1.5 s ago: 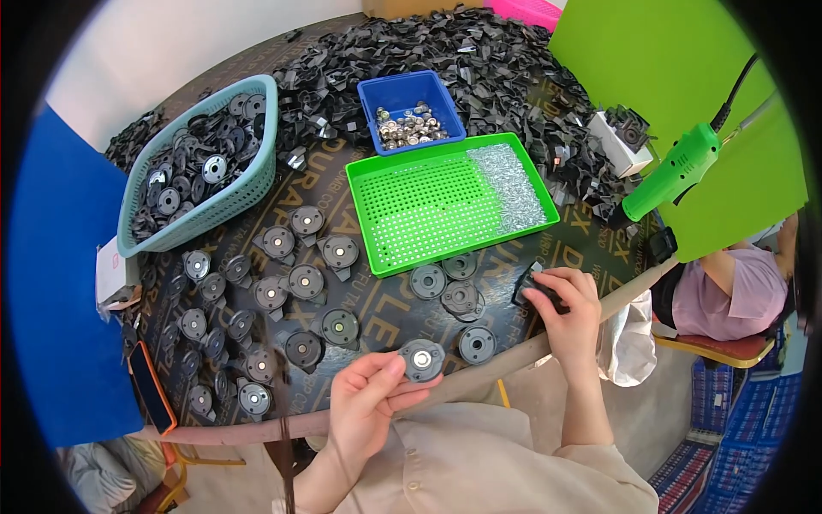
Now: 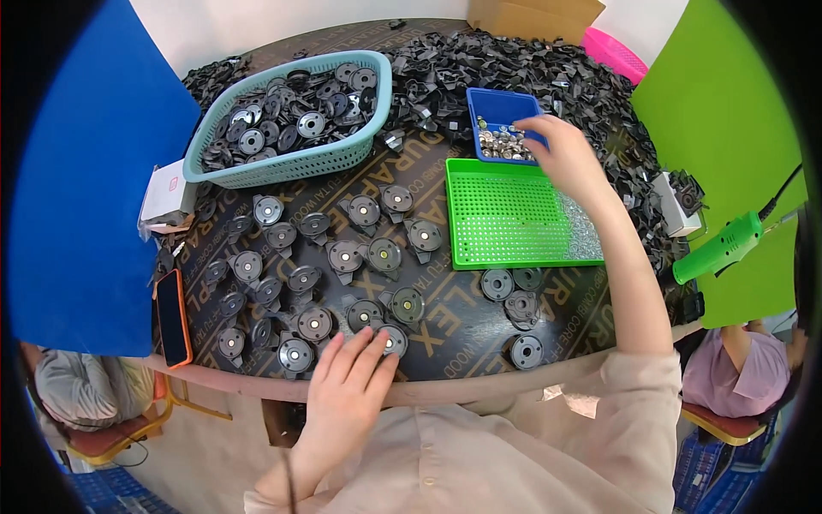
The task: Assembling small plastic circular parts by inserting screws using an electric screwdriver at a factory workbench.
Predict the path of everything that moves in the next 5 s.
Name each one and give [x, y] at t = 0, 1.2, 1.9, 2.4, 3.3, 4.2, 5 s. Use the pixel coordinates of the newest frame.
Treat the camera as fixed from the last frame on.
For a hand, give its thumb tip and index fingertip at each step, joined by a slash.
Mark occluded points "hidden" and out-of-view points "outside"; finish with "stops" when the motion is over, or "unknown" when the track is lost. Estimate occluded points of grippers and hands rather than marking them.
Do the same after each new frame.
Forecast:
gray plastic disc: [525, 350] [521, 335] [495, 318] [490, 337] [478, 351] stops
black plastic lever: hidden hidden hidden hidden [627, 326] [496, 352] [490, 353]
small metal insert: hidden hidden hidden [494, 338] [476, 352] hidden hidden
left hand: [378, 382]/[391, 362] [504, 353]/[512, 337] [473, 321]/[481, 307] [464, 336]/[474, 324] [471, 348]/[477, 321] [467, 337]/[491, 341] [464, 342]/[487, 341]
right hand: [521, 147]/[517, 128] [499, 130]/[497, 118] [523, 331]/[516, 324] [520, 347]/[528, 336] [628, 313]/[638, 308] [498, 360]/[499, 345] [494, 355]/[496, 348]

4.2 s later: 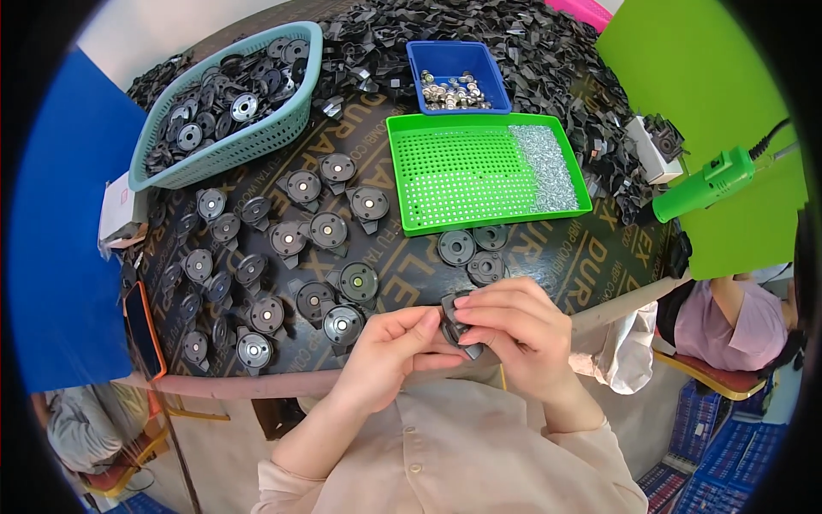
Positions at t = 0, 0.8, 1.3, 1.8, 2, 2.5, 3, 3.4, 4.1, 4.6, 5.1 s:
gray plastic disc: [450, 320] [448, 323] [372, 342] [250, 180] [248, 182] [241, 189] stops
gray plastic disc: [469, 308] [469, 308] [469, 308] [469, 308] [469, 308] [470, 314] [471, 320] [414, 263] [424, 312] [436, 302] [427, 301]
black plastic lever: hidden hidden hidden hidden hidden hidden hidden hidden hidden [622, 199] [440, 300]
small metal insert: hidden hidden hidden hidden hidden hidden [465, 75] [455, 140] [423, 312] [436, 302] hidden
left hand: [430, 311]/[460, 313] [429, 317]/[456, 313] [350, 347]/[349, 322] [236, 200]/[245, 183] [227, 202]/[246, 177] [462, 347]/[487, 306] [464, 330]/[464, 299] [411, 266]/[410, 244] [398, 301]/[418, 298] [406, 298]/[431, 291] [410, 300]/[433, 287]
right hand: [468, 334]/[466, 318] [463, 329]/[463, 321] [504, 329]/[521, 287] [538, 207]/[537, 190] [483, 91]/[476, 74] [449, 98]/[451, 92] [474, 78]/[474, 70] [446, 270]/[443, 256] [593, 170]/[608, 183] [627, 191]/[623, 189] [451, 301]/[444, 287]

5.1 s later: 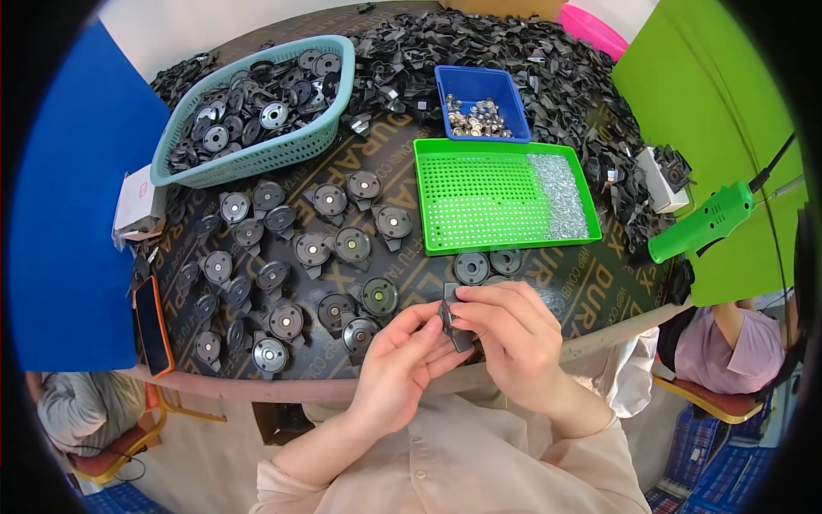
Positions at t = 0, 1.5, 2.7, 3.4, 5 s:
gray plastic disc: [447, 317] hidden [326, 165] stops
gray plastic disc: [512, 352] [512, 352] [488, 326] [465, 371] [466, 333]
small metal insert: hidden hidden [540, 221] [466, 369] hidden
left hand: [431, 316]/[452, 304] [317, 175]/[327, 166] [489, 330]/[491, 315] [446, 336]/[465, 343] [465, 333]/[464, 310]
right hand: [469, 319]/[465, 305] [477, 118]/[472, 106] [546, 232]/[547, 224] [474, 387]/[477, 360] [616, 290]/[626, 281]

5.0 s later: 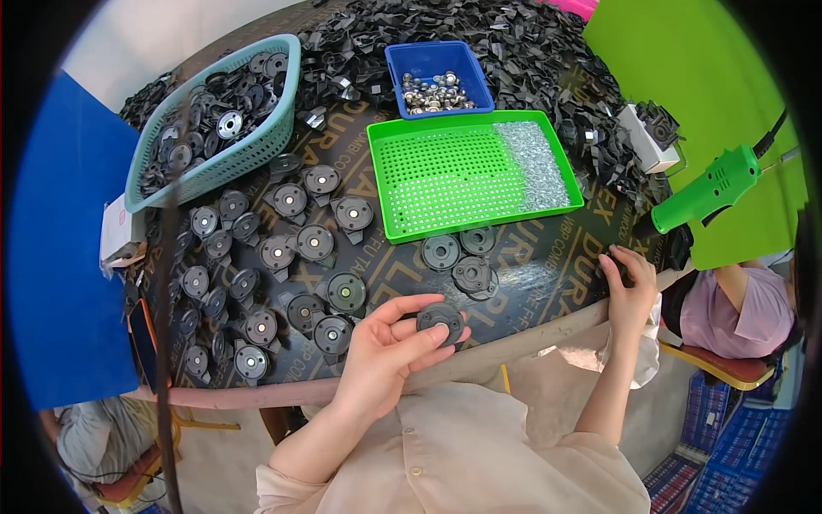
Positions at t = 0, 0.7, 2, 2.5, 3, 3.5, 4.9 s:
gray plastic disc: [439, 323] [447, 320] [302, 359] stops
gray plastic disc: [441, 252] [441, 252] [441, 252] [440, 251] [436, 275] [430, 303] [431, 324]
black plastic lever: [609, 270] [484, 318] hidden hidden hidden hidden hidden
small metal insert: hidden hidden hidden hidden [436, 87] [429, 308] [431, 324]
left hand: [437, 323]/[437, 298] [421, 313]/[446, 298] [297, 394]/[303, 372] [459, 315]/[466, 266] [448, 315]/[451, 285] [401, 306]/[413, 291] [403, 325]/[430, 315]
right hand: [606, 260]/[617, 249] [495, 334]/[497, 317] [514, 185]/[514, 158] [423, 101]/[422, 100] [438, 81]/[438, 77] [460, 301]/[446, 289] [657, 262]/[660, 249]

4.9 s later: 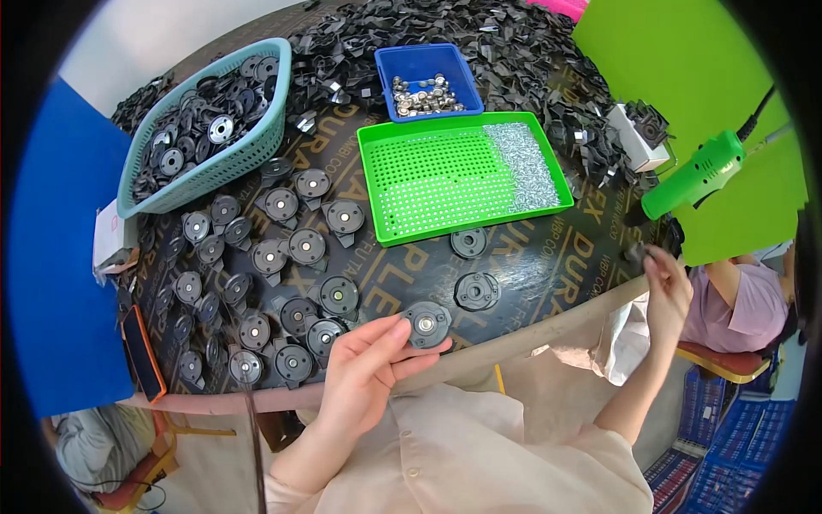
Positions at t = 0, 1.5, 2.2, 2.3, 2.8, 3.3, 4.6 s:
gray plastic disc: [425, 325] [429, 333] [391, 278] [395, 269] [380, 265] stops
gray plastic disc: [477, 290] [477, 290] [477, 290] [477, 290] [481, 288] [465, 330] [451, 322]
black plastic lever: [637, 254] [442, 330] hidden hidden hidden hidden hidden
small metal insert: hidden hidden hidden hidden hidden [423, 87] [449, 323]
left hand: [398, 326]/[424, 316] [418, 333]/[439, 318] [405, 317]/[412, 292] [405, 309]/[404, 286] [480, 327]/[493, 287] [475, 335]/[468, 317] [423, 311]/[447, 306]
right hand: [649, 261]/[652, 249] [448, 340]/[445, 327] [414, 94]/[412, 81] [408, 98]/[409, 89] [421, 90]/[418, 85] [426, 87]/[430, 81] [639, 248]/[646, 243]

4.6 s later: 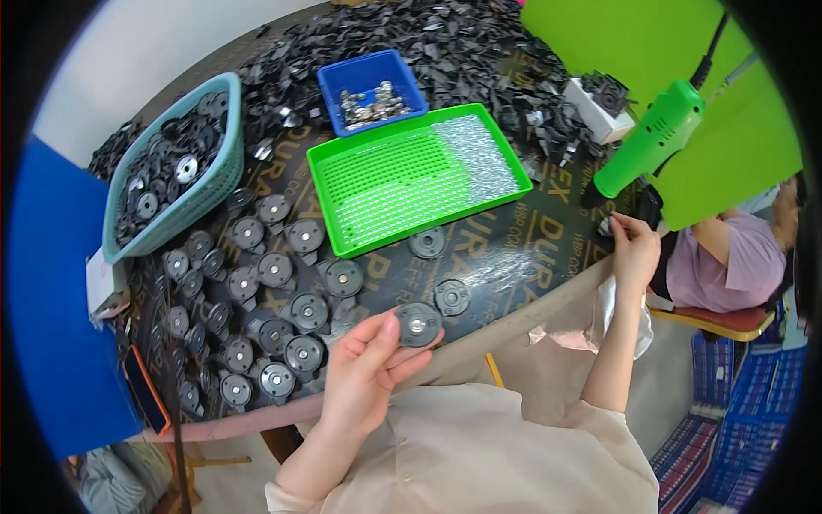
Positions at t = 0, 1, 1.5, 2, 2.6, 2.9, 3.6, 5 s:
gray plastic disc: [416, 325] [412, 330] [377, 347] [346, 337] stops
gray plastic disc: [451, 297] [451, 297] [451, 297] [451, 297] [432, 304] [427, 318] [437, 330] [455, 333]
black plastic lever: [608, 227] [422, 328] hidden hidden hidden hidden hidden hidden
black plastic lever: hidden hidden hidden hidden hidden hidden [592, 155] [508, 332]
small metal insert: hidden hidden hidden hidden [411, 171] [427, 316] [437, 330] [456, 334]
left hand: [386, 318]/[413, 309] [394, 329]/[414, 314] [370, 379]/[387, 359] [413, 362]/[423, 332] [436, 318]/[423, 296] [412, 325]/[412, 297] [405, 338]/[418, 321] [429, 338]/[444, 321]
right hand: [614, 219]/[621, 214] [432, 330]/[430, 321] [388, 136]/[377, 118] [364, 116]/[363, 110] [411, 168]/[414, 163] [439, 313]/[437, 302] [596, 158]/[598, 152] [540, 324]/[540, 320]

